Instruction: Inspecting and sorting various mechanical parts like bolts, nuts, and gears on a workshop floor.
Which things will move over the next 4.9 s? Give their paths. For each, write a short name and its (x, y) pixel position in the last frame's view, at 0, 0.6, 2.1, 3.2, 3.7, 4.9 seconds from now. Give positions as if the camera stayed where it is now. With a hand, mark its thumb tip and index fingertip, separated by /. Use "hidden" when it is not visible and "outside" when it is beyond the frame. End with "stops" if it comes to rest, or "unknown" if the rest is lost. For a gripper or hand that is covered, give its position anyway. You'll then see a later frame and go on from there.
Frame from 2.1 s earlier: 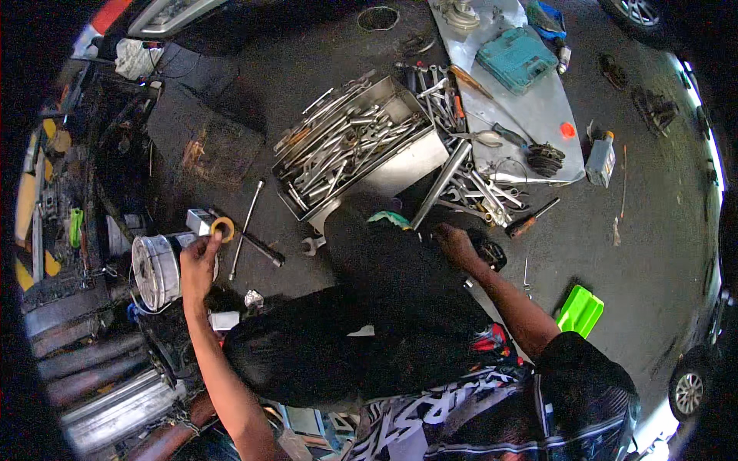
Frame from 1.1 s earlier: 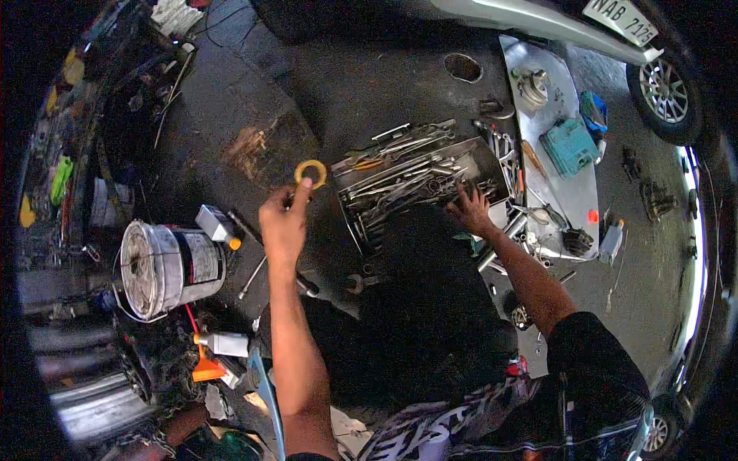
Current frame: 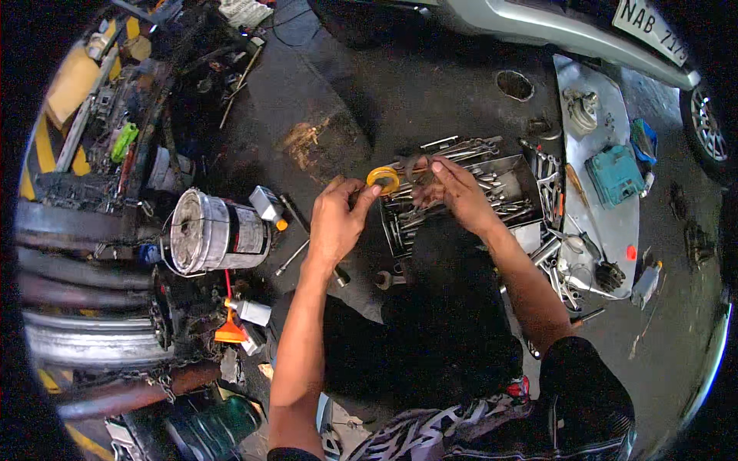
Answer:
yellow tape roll: (383, 180) (393, 193) (397, 206) (411, 199) (397, 199) (381, 186)
bunch of dark metal sockets: (539, 342) (539, 342) (539, 342) (539, 342) (539, 342) (541, 286)
left hand: (376, 189)/(364, 189) (393, 211)/(375, 207) (397, 213)/(390, 206) (386, 204)/(375, 204) (390, 205)/(382, 214) (375, 192)/(366, 202)
right hand: (433, 166)/(416, 168) (419, 181)/(397, 187) (416, 189)/(391, 184) (422, 188)/(402, 183) (401, 211)/(397, 188) (551, 302)/(545, 301)

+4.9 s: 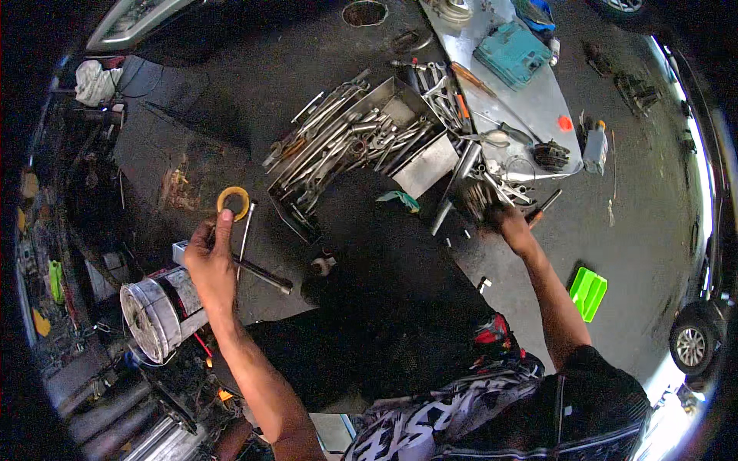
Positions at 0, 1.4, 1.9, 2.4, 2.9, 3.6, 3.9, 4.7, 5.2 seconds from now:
bunch of dark metal sockets: (475, 202) (398, 113) stops
right hand: (496, 213)/(489, 214) (406, 118)/(411, 126) (408, 125)/(412, 130) (500, 211)/(502, 208) (458, 236)/(458, 220) (419, 125)/(429, 111) (446, 135)/(452, 125) (479, 272)/(482, 257) (410, 112)/(403, 97)

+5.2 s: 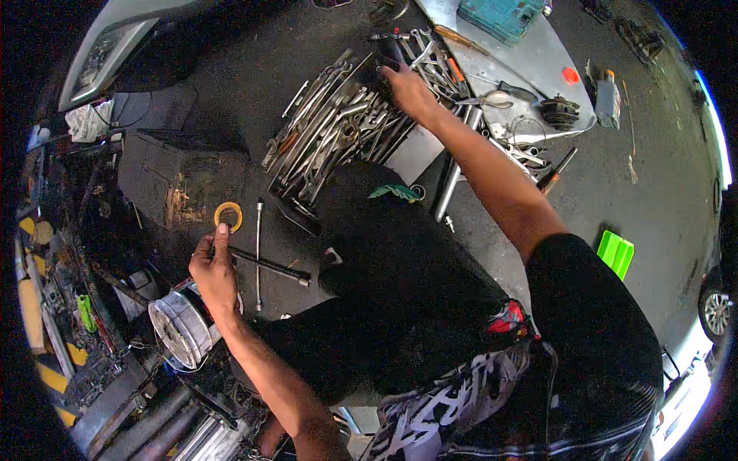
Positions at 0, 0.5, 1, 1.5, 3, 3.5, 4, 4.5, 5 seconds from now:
yellow tape roll: (228, 217) (229, 242) (224, 286) (219, 282) (216, 311) (229, 313) (231, 316) (216, 285) (212, 281)
left hand: (221, 226)/(229, 239) (217, 253)/(226, 270) (214, 297)/(225, 311) (213, 292)/(222, 296) (219, 320)/(231, 325) (228, 323)/(237, 327) (232, 328)/(243, 334) (212, 292)/(222, 294) (208, 290)/(222, 295)
right hand: (397, 86)/(386, 71) (450, 206)/(451, 192) (433, 235)/(430, 215) (431, 234)/(417, 222) (387, 75)/(378, 62) (381, 81)/(376, 67) (417, 208)/(407, 201) (432, 237)/(420, 226) (428, 239)/(421, 230)

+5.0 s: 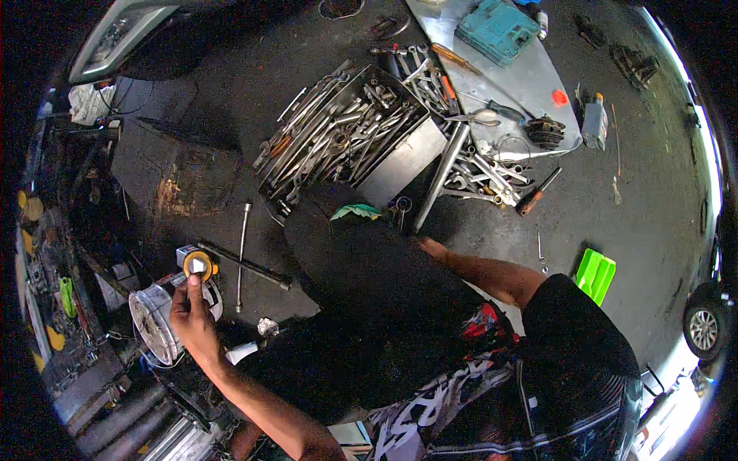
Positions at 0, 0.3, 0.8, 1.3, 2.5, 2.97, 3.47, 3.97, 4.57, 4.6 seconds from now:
yellow tape roll: (197, 266) (192, 259) (192, 252) (258, 220) (374, 81) stops
left hand: (192, 277)/(204, 284) (186, 273)/(198, 278) (183, 262)/(193, 267) (239, 231)/(248, 240) (247, 234)/(247, 213) (265, 233)/(269, 217) (265, 228)/(256, 208) (281, 226)/(274, 206) (253, 226)/(252, 215) (247, 226)/(247, 216)
right hand: (410, 250)/(404, 242) (415, 181)/(420, 170) (387, 118)/(390, 105) (258, 209)/(262, 200) (261, 242)/(252, 228) (371, 101)/(375, 101) (293, 223)/(284, 196) (364, 106)/(378, 108) (386, 191)/(385, 180) (397, 207)/(395, 196)

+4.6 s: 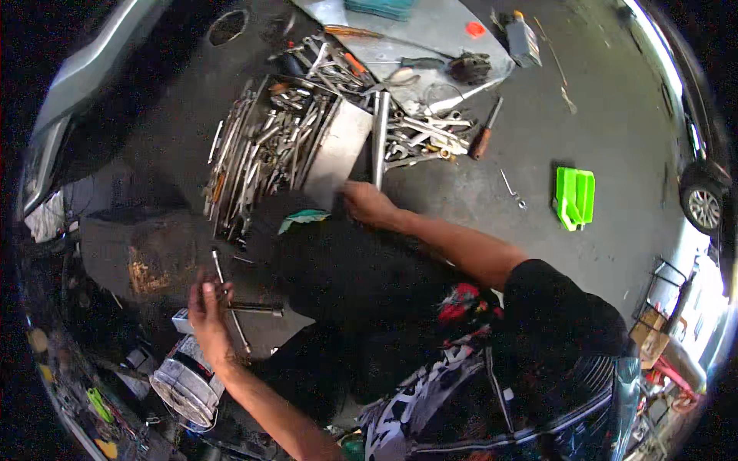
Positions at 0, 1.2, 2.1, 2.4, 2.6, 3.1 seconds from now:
left hand: (205, 285)/(205, 273) (206, 348)/(203, 340) stops
right hand: (343, 202)/(338, 192) (426, 153)/(422, 151) (291, 90)/(290, 80) (300, 102)/(300, 86) (279, 157)/(273, 142) (285, 119)/(288, 108)

